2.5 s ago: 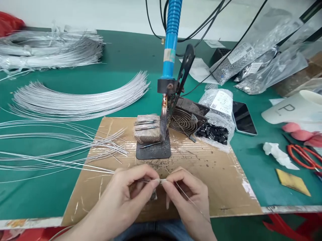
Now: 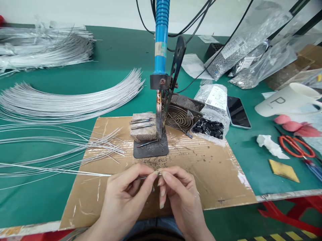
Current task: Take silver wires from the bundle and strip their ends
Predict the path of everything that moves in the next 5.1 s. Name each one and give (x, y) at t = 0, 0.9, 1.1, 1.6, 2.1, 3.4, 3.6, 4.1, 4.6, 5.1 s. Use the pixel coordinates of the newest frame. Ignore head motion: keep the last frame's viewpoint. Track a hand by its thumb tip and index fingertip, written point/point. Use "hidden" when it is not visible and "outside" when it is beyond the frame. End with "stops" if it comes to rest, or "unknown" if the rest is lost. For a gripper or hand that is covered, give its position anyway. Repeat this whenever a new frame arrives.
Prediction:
short thin metal wire: (184, 189) hidden hidden hidden hidden (188, 192) (189, 190) (192, 187) (190, 190) (184, 192)
right hand: (165, 173)/(161, 179) (165, 174)/(160, 180) (166, 171)/(161, 175) (166, 170)/(160, 175) (169, 169)/(160, 169) (166, 175)/(163, 178) (166, 176)/(164, 179) (166, 178)/(164, 183) (166, 175)/(162, 178) (167, 175)/(161, 177)

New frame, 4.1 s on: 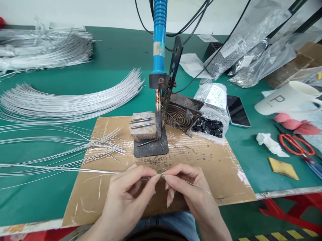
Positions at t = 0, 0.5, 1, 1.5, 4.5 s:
small bunch of silver wires: (86, 171) (86, 173) (86, 175) (85, 174) (85, 138)
short thin metal wire: (191, 184) (189, 187) (184, 189) (186, 188) hidden
left hand: (156, 176)/(158, 185) (155, 174)/(156, 179) (154, 174)/(156, 177) (154, 175)/(155, 178) (85, 140)/(79, 145)
right hand: (166, 175)/(164, 181) (166, 173)/(162, 176) (166, 173)/(161, 175) (165, 172)/(161, 176) (200, 166)/(189, 167)

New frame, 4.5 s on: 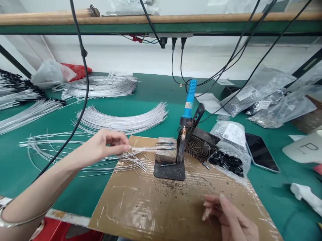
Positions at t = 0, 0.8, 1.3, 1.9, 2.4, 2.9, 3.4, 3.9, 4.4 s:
small bunch of silver wires: (132, 149) (110, 162) (111, 175) (125, 173) (127, 173) (127, 173) (130, 172) stops
short thin metal wire: hidden (199, 220) (192, 224) (189, 213) (187, 204) (221, 220) (203, 214) (203, 214) (205, 212)
left hand: (133, 150)/(126, 153) (140, 184)/(131, 193) (168, 206)/(167, 218) (175, 196)/(174, 208) (177, 199)/(175, 212) (175, 191)/(172, 203) (176, 192)/(175, 201) (176, 193)/(175, 204) (176, 196)/(174, 207)
right hand: (220, 199)/(208, 200) (176, 194)/(178, 212) (174, 203)/(175, 221) (194, 193)/(181, 203) (181, 196)/(183, 219) (202, 189)/(196, 200) (183, 193)/(178, 191) (183, 192)/(179, 192) (183, 196)/(180, 199)

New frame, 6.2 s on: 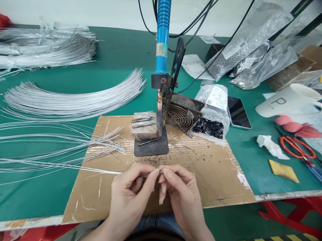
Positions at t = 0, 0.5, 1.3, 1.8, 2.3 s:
short thin metal wire: (183, 185) (186, 188) (185, 186) (191, 182) (188, 184)

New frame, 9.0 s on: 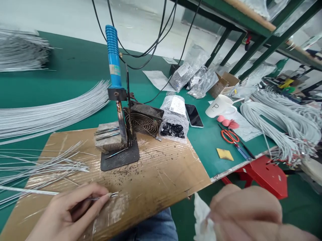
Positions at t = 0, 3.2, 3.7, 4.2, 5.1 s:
crumpled white tissue: hidden hidden (207, 144) (200, 139) (200, 139)

